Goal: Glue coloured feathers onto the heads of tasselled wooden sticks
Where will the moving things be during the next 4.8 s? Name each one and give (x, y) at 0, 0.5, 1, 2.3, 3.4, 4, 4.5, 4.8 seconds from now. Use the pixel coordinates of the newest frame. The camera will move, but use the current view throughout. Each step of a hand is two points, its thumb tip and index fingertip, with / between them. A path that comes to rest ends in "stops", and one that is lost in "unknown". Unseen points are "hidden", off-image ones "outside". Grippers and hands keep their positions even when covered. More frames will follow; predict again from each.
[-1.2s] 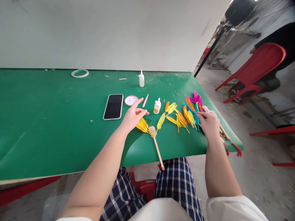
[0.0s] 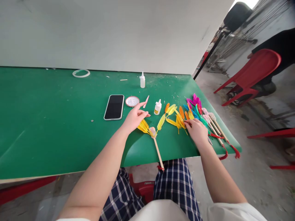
orange feather: (182, 113) (185, 111) (150, 120) (145, 119) (145, 121) (146, 120) stops
left hand: (148, 112)/(148, 103) (148, 111)/(147, 103) (149, 113)/(149, 110) (146, 117)/(147, 110) (141, 112)/(141, 106) (147, 116)/(147, 109) stops
right hand: (186, 122)/(186, 123) (190, 121)/(190, 121) (161, 125)/(158, 125) (162, 131)/(154, 133) (159, 131)/(152, 133) stops

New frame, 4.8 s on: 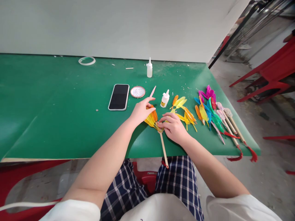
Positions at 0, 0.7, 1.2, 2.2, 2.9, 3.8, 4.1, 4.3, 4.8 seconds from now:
left hand: (154, 108)/(155, 100) (155, 110)/(156, 100) (156, 111)/(156, 102) (150, 105)/(152, 98) (153, 108)/(154, 99) (142, 102)/(145, 96) (141, 102)/(144, 95) (143, 103)/(145, 96) (153, 108)/(153, 99)

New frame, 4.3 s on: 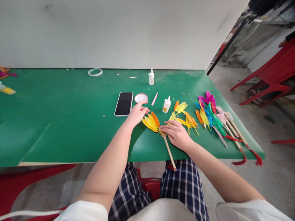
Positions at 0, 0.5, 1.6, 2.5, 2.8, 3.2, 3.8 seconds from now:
orange feather: (155, 118) (157, 120) (158, 126) (158, 120) stops
white glue bottle with yellow label: (166, 105) (166, 105) (167, 104) (170, 101) (170, 101) (171, 102) (173, 103)
left hand: (147, 109)/(148, 103) (156, 113)/(156, 105) (158, 118)/(162, 112) (158, 118)/(164, 113) stops
right hand: (167, 131)/(160, 131) (169, 128)/(161, 127) (165, 110)/(167, 101) (168, 101)/(170, 98) (166, 103)/(170, 100) (166, 103)/(169, 100) (169, 101)/(171, 101)

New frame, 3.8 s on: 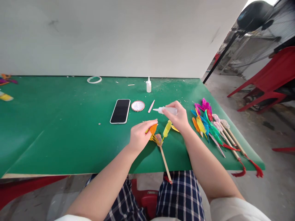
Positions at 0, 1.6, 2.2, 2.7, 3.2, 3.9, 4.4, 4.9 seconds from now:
orange feather: (153, 129) (154, 128) (207, 186) (190, 156) (168, 131) (170, 135) (167, 131) (161, 125)
white glue bottle with yellow label: (167, 111) (171, 112) (158, 118) (172, 115) (168, 118) (165, 116) (162, 118) (159, 115)
left hand: (152, 126)/(159, 122) (152, 126)/(158, 123) (195, 176)/(198, 176) (180, 153)/(185, 152) (167, 134)/(169, 135) (167, 135)/(170, 136) (167, 133)/(170, 134) (163, 127)/(165, 126)
right hand: (163, 110)/(166, 109) (166, 111)/(167, 109) (154, 115)/(154, 112) (166, 109)/(167, 100) (166, 110)/(162, 100) (157, 118)/(151, 111) (160, 121)/(150, 111) (163, 119)/(155, 110)

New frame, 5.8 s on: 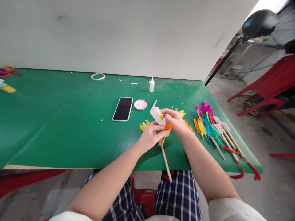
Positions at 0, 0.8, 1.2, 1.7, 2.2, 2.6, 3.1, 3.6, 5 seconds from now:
orange feather: (168, 126) (169, 128) (160, 121) (166, 142) (163, 143) stops
white glue bottle with yellow label: (158, 116) (165, 115) (183, 104) (179, 108) (181, 109) (179, 109) (179, 110) (178, 110) (181, 111)
left hand: (170, 131)/(172, 130) (168, 130)/(172, 129) (157, 122)/(161, 119) (164, 137)/(172, 134) stops
right hand: (165, 115)/(159, 114) (162, 115)/(158, 114) (186, 98)/(178, 102) (186, 99)/(176, 107) (188, 100)/(178, 108) (185, 101)/(176, 109) (184, 101)/(175, 108) (183, 102)/(174, 109) (186, 103)/(177, 109)

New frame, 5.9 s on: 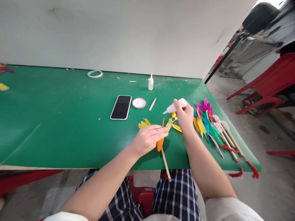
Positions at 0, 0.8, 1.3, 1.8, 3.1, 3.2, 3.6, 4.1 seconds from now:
orange feather: (160, 142) (137, 110) (149, 117) (153, 122) stops
white glue bottle with yellow label: (176, 106) (170, 102) (165, 109) (164, 110) stops
left hand: (163, 136)/(170, 135) (138, 107)/(139, 106) (148, 114)/(147, 115) (152, 115)/(151, 111) (153, 119)/(153, 114) (154, 119)/(154, 114) (145, 113)/(146, 107) (156, 122)/(155, 112)
right hand: (176, 101)/(176, 107) (168, 107)/(172, 102) (161, 113)/(165, 101) (161, 115)/(164, 100) (171, 146)/(161, 140) (170, 147)/(160, 140) (169, 147)/(159, 141) (167, 146)/(158, 141)

